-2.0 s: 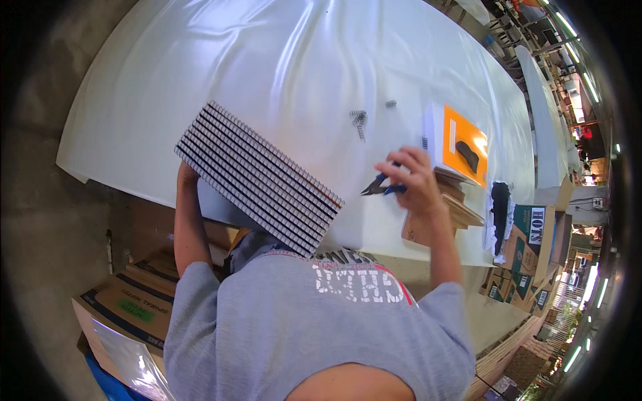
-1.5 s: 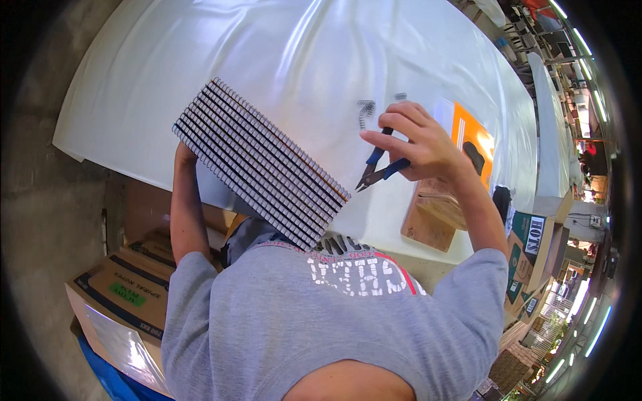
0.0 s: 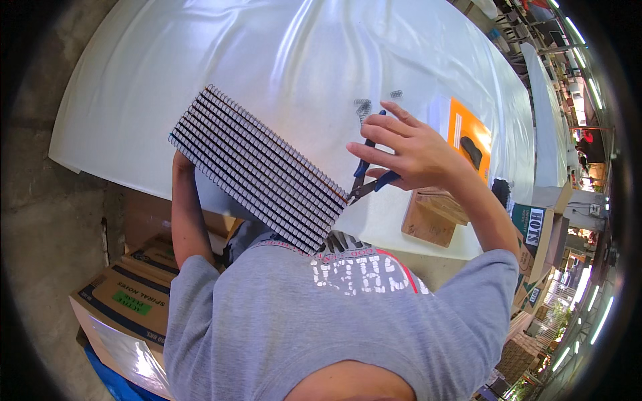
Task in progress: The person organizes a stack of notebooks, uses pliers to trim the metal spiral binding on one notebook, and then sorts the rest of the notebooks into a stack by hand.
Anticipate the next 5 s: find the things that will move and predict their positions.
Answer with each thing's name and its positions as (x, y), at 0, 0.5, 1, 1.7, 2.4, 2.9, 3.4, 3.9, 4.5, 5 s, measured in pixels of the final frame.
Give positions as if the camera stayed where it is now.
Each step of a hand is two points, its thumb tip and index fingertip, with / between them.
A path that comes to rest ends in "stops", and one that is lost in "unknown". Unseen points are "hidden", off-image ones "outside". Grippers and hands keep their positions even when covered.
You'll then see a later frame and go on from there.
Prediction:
blue-handled cutting pliers: (365, 184) (370, 195) (361, 192) (360, 195) (357, 205) (363, 209) (346, 209) (348, 209) (349, 216) (347, 221)
stack of spiral notebooks: (258, 170) (259, 171) (259, 170) (259, 170) (263, 170) (265, 168) (262, 170) (264, 169) (267, 164) (272, 156)
left hand: (193, 130)/(204, 114) (193, 131)/(204, 114) (195, 131)/(205, 113) (183, 126)/(203, 110) (193, 130)/(206, 112) (194, 129)/(206, 112) (191, 126)/(205, 110) (193, 127)/(207, 109) (201, 126)/(209, 107) (217, 132)/(218, 98)
right hand: (374, 170)/(358, 150) (384, 210)/(406, 193) (377, 183)/(368, 162) (375, 168)/(368, 159) (382, 184)/(368, 172) (394, 214)/(387, 195) (371, 190)/(360, 176) (372, 190)/(363, 175) (381, 206)/(378, 197) (377, 217)/(374, 201)

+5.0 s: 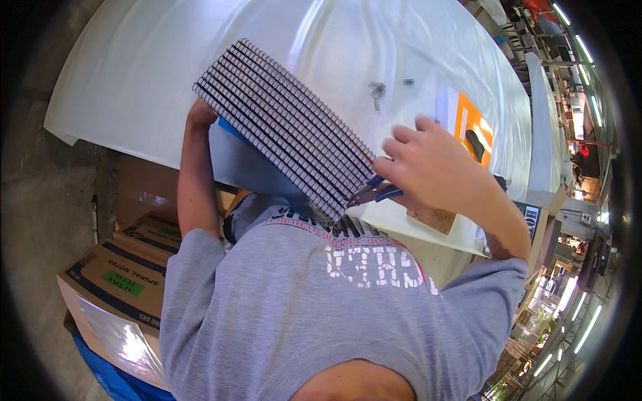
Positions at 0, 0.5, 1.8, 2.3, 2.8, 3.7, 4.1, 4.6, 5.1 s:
blue-handled cutting pliers: (373, 191) (364, 200) (356, 200) (388, 182) (403, 180) (386, 188) stops
stack of spiral notebooks: (285, 130) (283, 131) (282, 123) (282, 124) (281, 130) (293, 118) (273, 136) (285, 137) (282, 152)
left hand: (231, 101)/(234, 68) (232, 100)/(236, 70) (238, 97)/(241, 66) (226, 103)/(224, 77) (215, 138)/(211, 111) (243, 137)/(225, 97) (207, 116)/(220, 117) (226, 127)/(215, 107) (235, 141)/(250, 102)
right hand: (400, 191)/(398, 175) (384, 172)/(379, 160) (369, 175)/(373, 166) (401, 198)/(409, 175) (380, 163)/(402, 132) (411, 49)/(364, 8) (299, 143)/(286, 102) (309, 158)/(303, 139) (281, 179)/(285, 148)

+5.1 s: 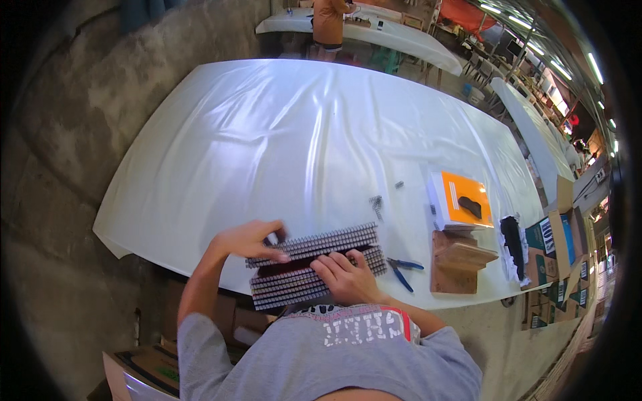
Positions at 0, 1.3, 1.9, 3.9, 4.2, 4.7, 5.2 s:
stack of spiral notebooks: (316, 267) (291, 237) (257, 241) stops
dark blue spiral notebook: hidden (487, 203) (321, 234) (360, 235) (353, 222) (318, 231) (317, 232)
brown spiral notebook: hidden (287, 235) (156, 218) (234, 231) (187, 228) (119, 277) (150, 274)
purple spiral notebook: hidden hidden (211, 255) (277, 272) (222, 261) (130, 231) (176, 232)
left hand: (283, 262)/(286, 235) (264, 229)/(255, 216) (145, 226)/(124, 215) (219, 229)/(208, 212) (164, 239)/(148, 218) (97, 266)/(91, 243) (147, 253)/(147, 234)
right hand: (319, 284)/(317, 262) (500, 230)/(487, 209) (349, 230)/(342, 227) (382, 228)/(383, 216) (378, 208)/(373, 199) (346, 211)/(341, 205) (338, 219)/(344, 208)

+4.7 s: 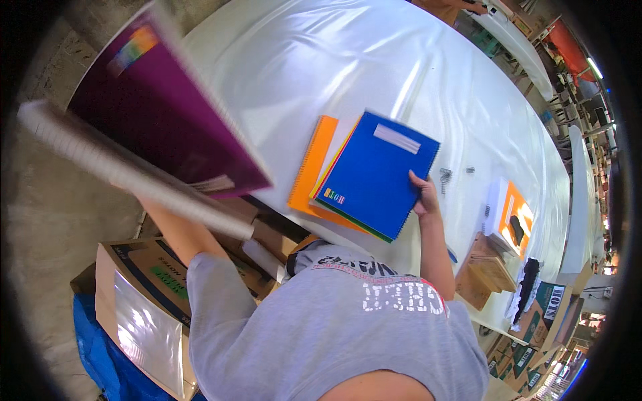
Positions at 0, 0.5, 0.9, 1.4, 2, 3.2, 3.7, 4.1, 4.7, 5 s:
stack of spiral notebooks: (321, 168) (321, 168) (321, 168) (321, 168) (321, 168) (321, 168) (321, 168) (321, 168) (348, 184) (350, 183)
dark blue spiral notebook: (376, 175) (374, 176) (384, 176) (507, 144) (412, 161) (374, 159) (361, 175) (357, 174) (360, 130) (364, 128)
brown spiral notebook: (135, 170) (177, 170) (243, 143) (325, 153) (303, 165) (295, 159) (295, 159) (295, 159) (299, 153) (304, 165)
purple spiral notebook: (166, 115) (224, 126) (280, 145) (244, 148) (244, 148) (258, 143) (251, 142) (267, 87) (374, 192) (376, 189)
left hand: (112, 154)/(111, 124) (180, 144)/(186, 122) (217, 137)/(207, 120) (296, 133)/(286, 103) (311, 147)/(310, 136) (244, 157)/(217, 146) (213, 164)/(203, 162) (227, 105)/(211, 93) (315, 144)/(290, 129) (322, 141)/(321, 146)
right hand: (414, 169)/(411, 160) (403, 173)/(411, 164) (415, 177)/(423, 169) (534, 190)/(565, 172) (439, 155)/(445, 144) (406, 147)/(412, 137) (343, 172)/(329, 170) (337, 160)/(328, 128) (393, 182)/(401, 177) (396, 173)/(394, 170)

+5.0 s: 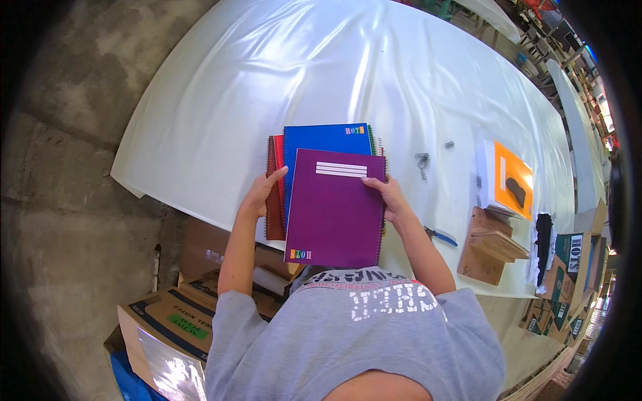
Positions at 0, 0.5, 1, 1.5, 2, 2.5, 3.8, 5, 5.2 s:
stack of spiral notebooks: (327, 197) (338, 172) (345, 256) (344, 199) (345, 222) (313, 201) (348, 162) (357, 105) (364, 108)
dark blue spiral notebook: (325, 140) (340, 155) hidden hidden hidden hidden hidden hidden hidden
brown spiral notebook: (274, 195) (265, 226) (253, 276) hidden hidden hidden hidden hidden hidden
purple spiral notebook: (336, 209) (344, 204) (341, 218) (339, 230) hidden hidden (350, 181) (358, 100) (365, 102)
left hand: (285, 168)/(289, 171) (288, 201)/(276, 173) (286, 249)/(295, 245) (292, 242)/(272, 190) (286, 210)/(285, 176) (279, 213)/(274, 193) (321, 185)/(309, 164) (326, 86)/(292, 91) (301, 110)/(271, 103)
right hand: (367, 177)/(367, 173) (381, 199)/(387, 176) (445, 220)/(428, 197) (388, 247)/(408, 190) (403, 219)/(401, 180) (352, 241)/(373, 185) (378, 213)/(392, 167) (378, 116)/(383, 118) (384, 130)/(399, 114)

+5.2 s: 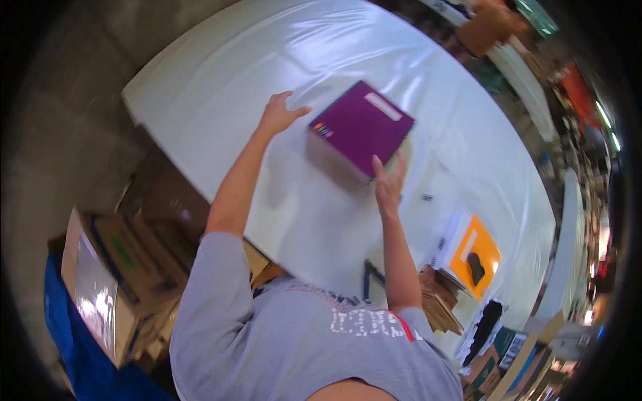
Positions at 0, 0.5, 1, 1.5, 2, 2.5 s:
left hand: (304, 112)/(282, 96) (262, 239)/(232, 232) (256, 251)/(262, 245) (265, 247)/(268, 240) (280, 240)/(273, 235) (274, 236)/(263, 225)
right hand: (368, 160)/(390, 152) (302, 295)/(298, 288) (299, 296)/(293, 286) (295, 293)/(295, 286) (296, 292)/(298, 289) (298, 336)/(301, 331)

